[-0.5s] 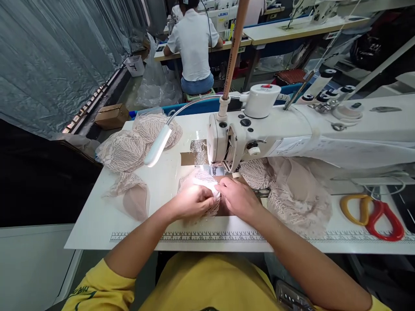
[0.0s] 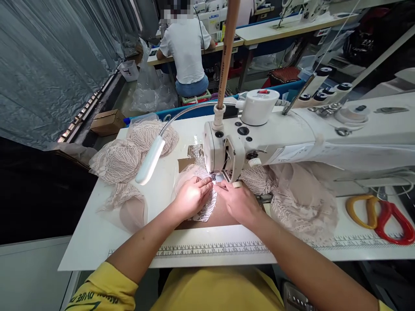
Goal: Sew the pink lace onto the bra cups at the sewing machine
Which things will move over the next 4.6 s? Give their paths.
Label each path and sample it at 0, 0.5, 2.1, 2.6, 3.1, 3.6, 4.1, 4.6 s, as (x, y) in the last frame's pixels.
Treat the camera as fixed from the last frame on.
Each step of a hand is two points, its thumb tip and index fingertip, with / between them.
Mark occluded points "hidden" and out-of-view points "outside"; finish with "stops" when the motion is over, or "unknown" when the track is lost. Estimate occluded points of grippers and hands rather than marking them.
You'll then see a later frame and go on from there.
pink lace bra cup: (195, 192) (193, 186) (170, 200) (170, 200) (170, 200) (170, 200) (165, 204) (123, 215)
pink lace bra cup: (128, 209) (128, 209) (128, 209) (128, 212) (139, 253) (200, 260) (221, 263) (243, 235)
right hand: (228, 193)/(215, 187) (227, 194)/(214, 190) (222, 197)/(213, 192) (221, 198)/(213, 193) (175, 291)/(170, 251) (197, 277)/(192, 256) (224, 261)/(215, 240) outside

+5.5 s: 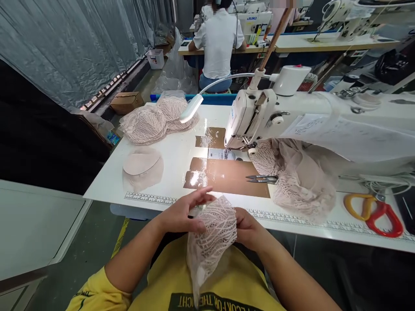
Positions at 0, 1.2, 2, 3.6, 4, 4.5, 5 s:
pink lace bra cup: (212, 235) (224, 186) (216, 202) (205, 160) (205, 167) (207, 158) (205, 158)
left hand: (207, 230)/(214, 187) (204, 220)/(198, 221) (215, 193)/(214, 190) (219, 167)/(220, 172) (224, 164)/(225, 166) (225, 160)/(229, 159) (220, 159)/(227, 153)
right hand: (223, 237)/(217, 239) (247, 177)/(248, 181) (221, 182)/(226, 190) (236, 166)/(227, 166) (235, 172)/(226, 172) (235, 168)/(226, 162) (236, 169)/(225, 161)

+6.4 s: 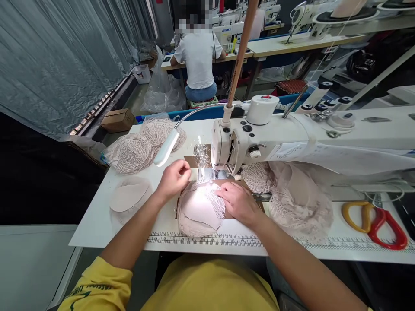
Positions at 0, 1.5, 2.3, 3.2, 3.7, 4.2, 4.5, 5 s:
pink lace bra cup: (201, 208) (201, 198) (200, 195) (199, 195) (197, 187) (196, 174) stops
left hand: (191, 172)/(191, 172) (211, 196)/(208, 200) (211, 206)/(221, 202) (208, 201)/(218, 193) (206, 194)/(217, 188) (207, 184)/(217, 182) (204, 179)/(216, 178) (204, 177)/(211, 172)
right hand: (226, 194)/(217, 197) (231, 190)/(221, 187) (233, 213)/(221, 208) (237, 208)/(224, 203) (232, 200)/(222, 199) (230, 191)/(218, 185) (228, 189)/(217, 181) (227, 187)/(217, 181)

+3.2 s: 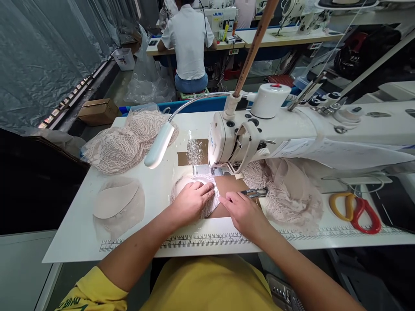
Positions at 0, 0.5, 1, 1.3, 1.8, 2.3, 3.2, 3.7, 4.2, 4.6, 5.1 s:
pink lace bra cup: (195, 194) (192, 186) (191, 172) (190, 169) (190, 170) (194, 190) (195, 182) (193, 175) stops
left hand: (205, 201)/(215, 191) (202, 193)/(213, 185) (203, 182)/(213, 180) (200, 177)/(213, 175) (199, 175)/(206, 169) (208, 188)/(212, 183) (208, 187)/(214, 179) (209, 184)/(214, 179) (208, 182)/(212, 176) (209, 190)/(214, 183) (209, 188)/(213, 181)
right hand: (235, 205)/(221, 201) (229, 198)/(218, 196) (227, 188)/(214, 182) (225, 187)/(212, 178) (224, 184)/(213, 178) (226, 183)/(217, 178) (222, 184)/(213, 178) stops

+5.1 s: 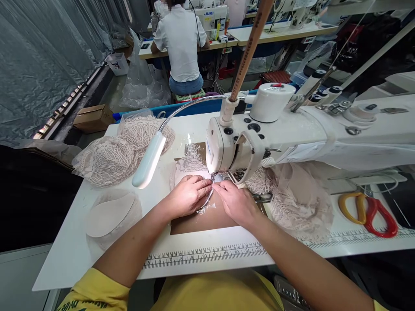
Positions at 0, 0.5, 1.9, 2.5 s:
left hand: (209, 197)/(214, 189) (208, 197)/(208, 195) (210, 194)/(213, 183) (210, 200)/(212, 198)
right hand: (224, 193)/(213, 186) (226, 198)/(212, 195) (225, 191)/(214, 187) (225, 193)/(213, 189)

